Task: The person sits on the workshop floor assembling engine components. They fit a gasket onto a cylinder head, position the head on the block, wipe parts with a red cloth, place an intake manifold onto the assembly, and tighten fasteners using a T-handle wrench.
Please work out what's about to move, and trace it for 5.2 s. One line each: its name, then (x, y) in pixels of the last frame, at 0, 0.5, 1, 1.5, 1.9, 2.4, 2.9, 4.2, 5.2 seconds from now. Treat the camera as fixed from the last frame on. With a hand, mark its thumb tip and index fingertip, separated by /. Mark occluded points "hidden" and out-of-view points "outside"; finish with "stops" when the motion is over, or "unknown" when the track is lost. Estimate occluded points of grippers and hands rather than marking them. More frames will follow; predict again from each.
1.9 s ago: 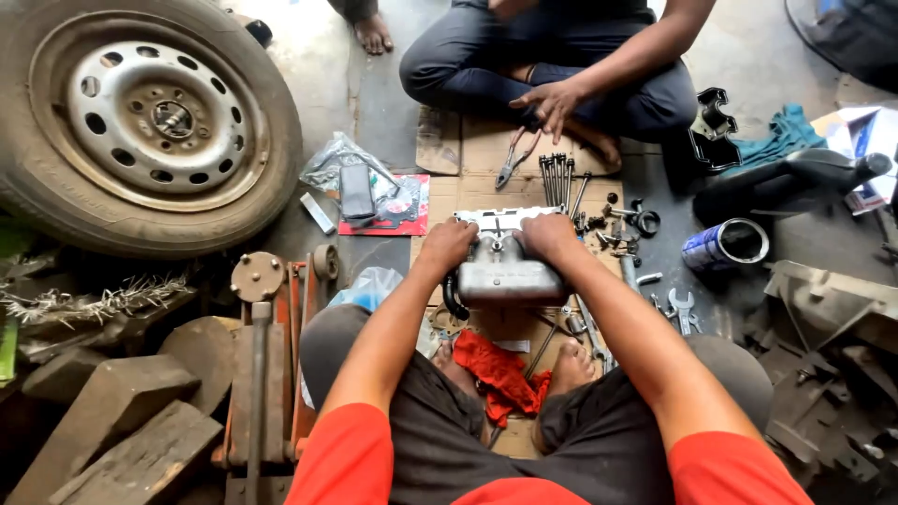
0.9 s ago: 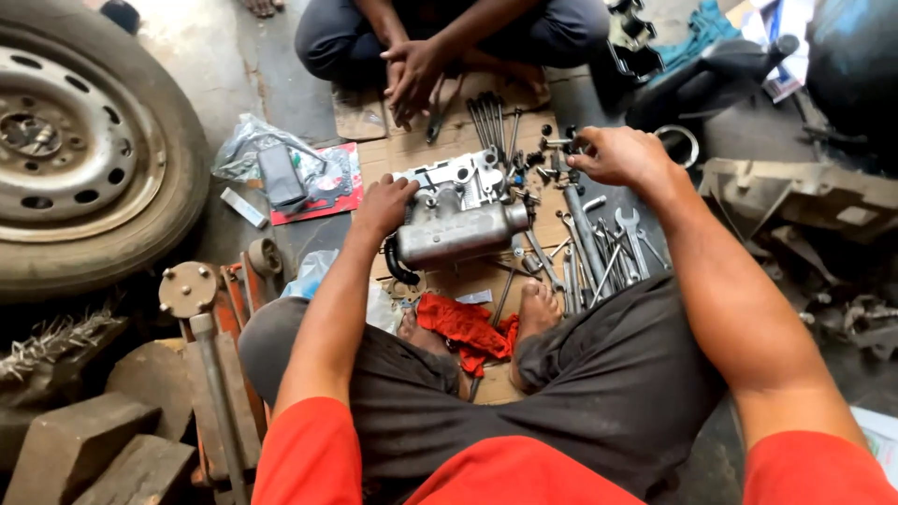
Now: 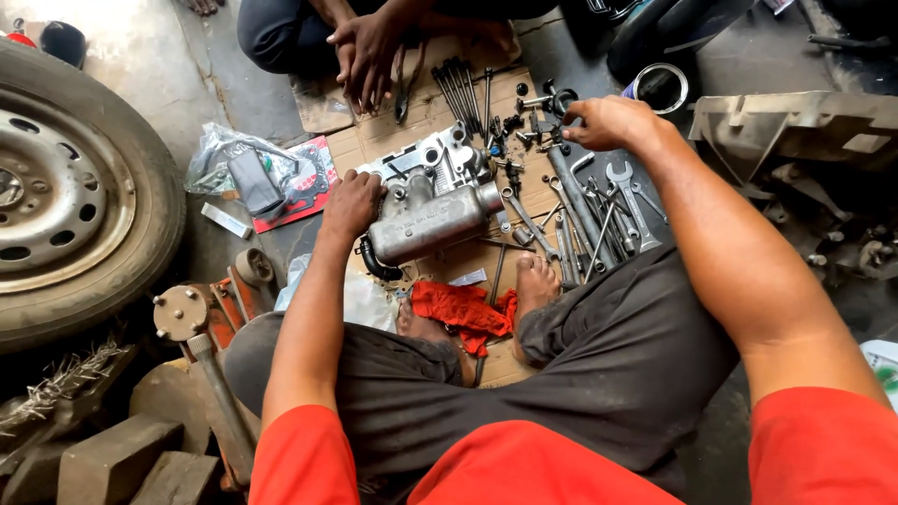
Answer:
cylinder head with intake manifold: (428, 201) (423, 203) (424, 184) (418, 170) (413, 163) (420, 163) stops
small metal bracket: hidden (540, 125) (540, 125) (531, 117) (531, 123) (554, 113) hidden hidden (541, 94)
left hand: (385, 190)/(375, 187) (358, 150)/(344, 158) (412, 195)/(384, 177) (404, 183)/(365, 163) (400, 177)/(364, 159) (401, 179)/(370, 165) (402, 177)/(374, 167) stops
right hand: (564, 137)/(567, 122) (581, 22)/(579, 2) (557, 136)/(562, 111) (525, 108)/(542, 105) (537, 121)/(544, 125) (563, 125)/(567, 128) (525, 121)/(524, 114) (525, 130)/(507, 112) (537, 122)/(547, 117)

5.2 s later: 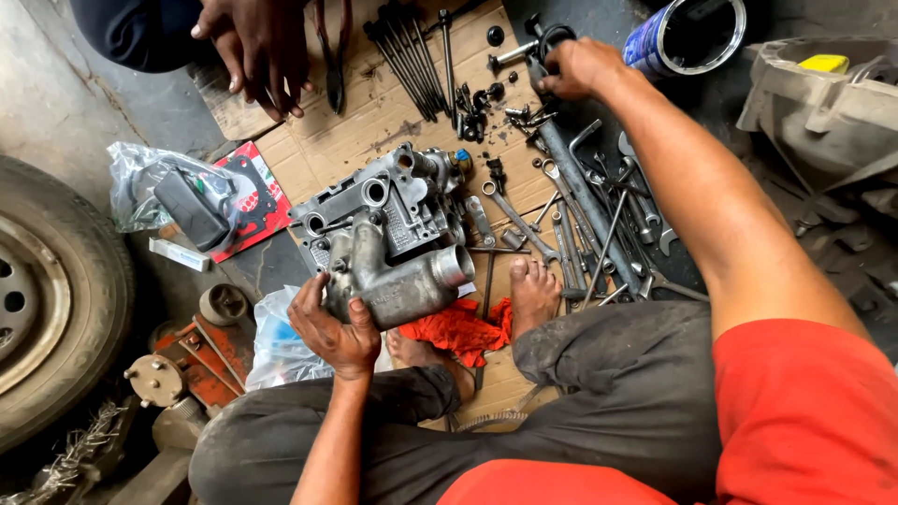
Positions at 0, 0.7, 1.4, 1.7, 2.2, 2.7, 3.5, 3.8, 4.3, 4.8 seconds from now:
cylinder head with intake manifold: (382, 236) (379, 241) (380, 239) (381, 236) (388, 238) (396, 253) (379, 339) (386, 438) (386, 438) (387, 267)
left hand: (358, 296)/(324, 277) (355, 293)/(319, 274) (356, 291)/(321, 272) (359, 292)/(323, 272) (363, 292)/(329, 271) (362, 288)/(324, 269) (356, 304)/(316, 286) (408, 326)/(348, 306) (266, 417)/(209, 363) (370, 303)/(310, 286)
right hand: (540, 86)/(553, 70) (582, 146)/(576, 148) (578, 64)/(559, 56) (572, 38)/(567, 21) (571, 100)/(579, 99) (536, 96)/(542, 74) outside (840, 228)/(892, 213) unknown

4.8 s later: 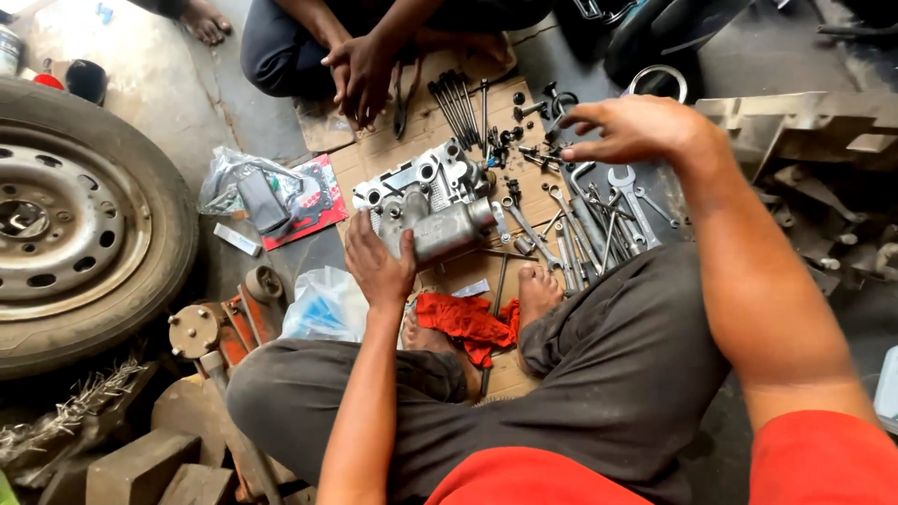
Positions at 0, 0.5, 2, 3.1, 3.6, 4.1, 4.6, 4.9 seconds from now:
red cloth: (467, 323) (467, 323) (467, 323) (650, 356) (621, 339) (593, 324) (568, 309) (568, 309)
T-handle wrench: (500, 288) (500, 288) (500, 288) (500, 288) (497, 318) (472, 287) (188, 264) (237, 239)
clear plastic bag with blue contents: (326, 307) (326, 307) (299, 340) (331, 340) stops
left hand: (413, 232)/(370, 209) (390, 231)/(367, 215) (332, 285)/(332, 296) (495, 308)/(480, 309) (499, 336)/(493, 326) (478, 344)/(469, 328) (89, 256)/(80, 220) (119, 224)/(168, 189)
right hand: (564, 142)/(566, 98) (572, 135)/(565, 109) (614, 147)/(606, 144) (575, 328)/(564, 322) (636, 318)/(633, 300) (713, 231)/(707, 198) (462, 271)/(452, 221) (462, 273)/(455, 212)

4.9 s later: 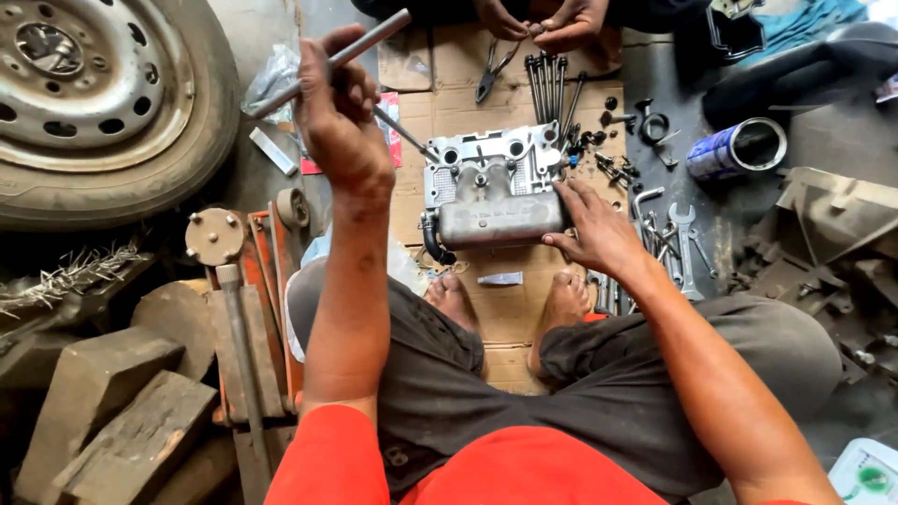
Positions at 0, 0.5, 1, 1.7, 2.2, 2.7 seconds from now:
red cloth: (595, 318) (595, 318) (595, 318) (595, 318) (595, 318) (613, 390)
T-handle wrench: (383, 116) (432, 117) (526, 200) (738, 279) (708, 315) (708, 315)
left hand: (297, 51)/(349, 36) (395, 58)/(401, 22) (338, 234)/(416, 153) (534, 226)/(560, 174) (518, 176)/(511, 146) (507, 184)/(502, 155)
right hand: (544, 239)/(560, 179) (543, 235)/(557, 173) (657, 199)/(676, 137) (742, 308)/(740, 303) (625, 332)/(632, 328) (627, 381)/(627, 377)

